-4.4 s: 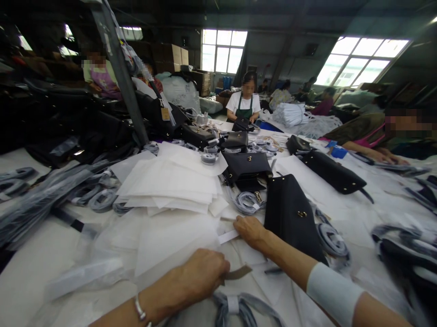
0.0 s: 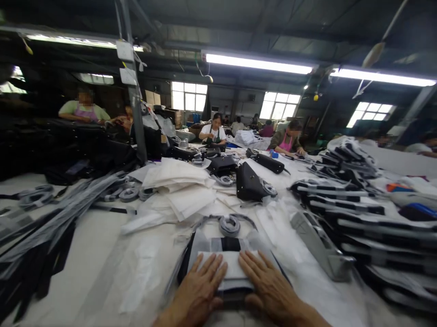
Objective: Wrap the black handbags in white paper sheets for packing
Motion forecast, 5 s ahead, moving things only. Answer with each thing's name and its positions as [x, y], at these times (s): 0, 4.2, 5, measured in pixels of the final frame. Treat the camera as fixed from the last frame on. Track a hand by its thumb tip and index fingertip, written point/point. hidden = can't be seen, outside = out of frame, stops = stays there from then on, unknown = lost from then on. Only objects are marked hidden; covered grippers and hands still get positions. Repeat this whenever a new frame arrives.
black handbag with gold clasp: [250, 183] [230, 270] [224, 279]
left hand: [216, 299]/[229, 267] [173, 245]/[188, 243] [199, 315]/[207, 268]
right hand: [251, 303]/[237, 263] [254, 248]/[264, 262] [243, 326]/[225, 284]

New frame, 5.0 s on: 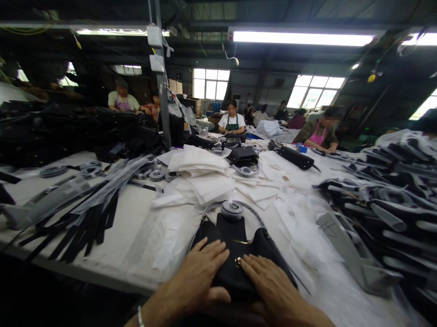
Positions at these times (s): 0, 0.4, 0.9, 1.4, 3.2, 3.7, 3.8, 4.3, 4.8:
black handbag with gold clasp: [238, 259] [234, 262] [236, 265] [232, 259] [226, 229] [226, 229] [226, 229] [229, 260] [226, 258]
white paper sheet: hidden hidden hidden hidden [214, 185] [215, 189] [214, 187] [269, 250] [251, 235]
left hand: [217, 283]/[225, 246] [208, 275]/[226, 256] [216, 279]/[228, 261] [223, 274]/[233, 257] unknown
right hand: [256, 302]/[240, 263] [240, 257]/[235, 261] [238, 264]/[235, 264] [254, 273]/[234, 258] [233, 179]/[229, 177] [211, 181]/[213, 185] [215, 172]/[217, 178] [303, 263]/[276, 241] [249, 261]/[243, 240]

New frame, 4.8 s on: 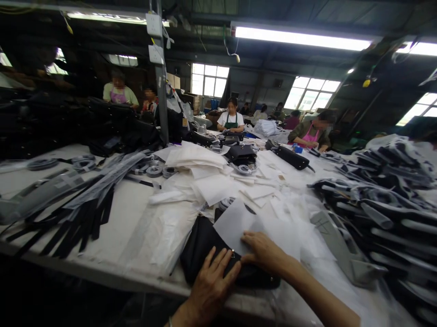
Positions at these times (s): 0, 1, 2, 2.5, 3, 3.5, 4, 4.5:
black handbag with gold clasp: [222, 254] [230, 252] [238, 253] [238, 261] [239, 264] [237, 266] [235, 258] [239, 269]
white paper sheet: [249, 232] [274, 246] [255, 245] [252, 255] [254, 256] [251, 254] [255, 253] [255, 253]
left hand: [230, 275]/[242, 263] [249, 286]/[260, 274] [241, 265]/[245, 268] [243, 250]/[246, 250] [240, 247]/[246, 242] [234, 233]/[235, 237] [231, 233]/[227, 213] [230, 231]/[235, 232]
right hand: [246, 257]/[241, 236] [268, 268]/[252, 257] [251, 258]/[251, 267] [253, 262]/[246, 251] [238, 230]/[238, 234] [245, 239]/[247, 244] [249, 229]/[248, 228] [258, 237]/[255, 234]

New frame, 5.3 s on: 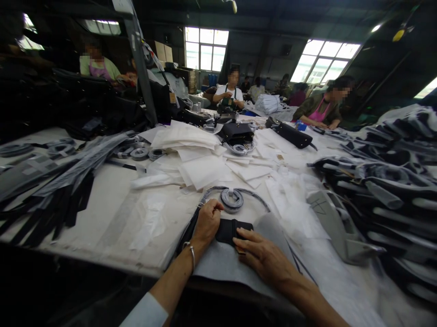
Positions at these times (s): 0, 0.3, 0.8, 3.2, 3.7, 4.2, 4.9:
black handbag with gold clasp: [236, 250] [234, 249] [235, 246] [233, 237] [234, 242] [232, 245] [233, 246]
white paper sheet: [238, 259] [238, 261] [239, 255] [231, 236] [230, 240] [231, 253] [233, 255]
left hand: [215, 211]/[222, 210] [228, 259]/[237, 259] [233, 284]/[240, 264] unknown
right hand: [240, 255]/[232, 241] [242, 255]/[231, 241] [244, 258]/[235, 250] [237, 252]/[235, 248] [241, 258]/[235, 249] [237, 250]/[236, 259] [238, 253]/[237, 256]

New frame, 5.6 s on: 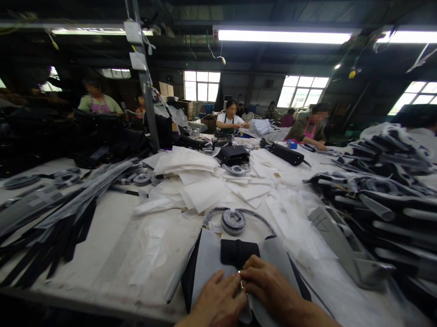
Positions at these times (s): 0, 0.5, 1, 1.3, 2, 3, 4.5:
left hand: [244, 311]/[247, 292] [247, 324]/[248, 298] [240, 325]/[246, 285] [242, 326]/[246, 282] [233, 301]/[250, 286] [192, 293]/[216, 279] [207, 208]/[202, 217]
right hand: [245, 283]/[239, 284] [246, 279]/[243, 281] [248, 278]/[243, 281] [246, 279]/[243, 285] [278, 305]/[260, 303] [229, 300]/[225, 269] [232, 292]/[228, 269]

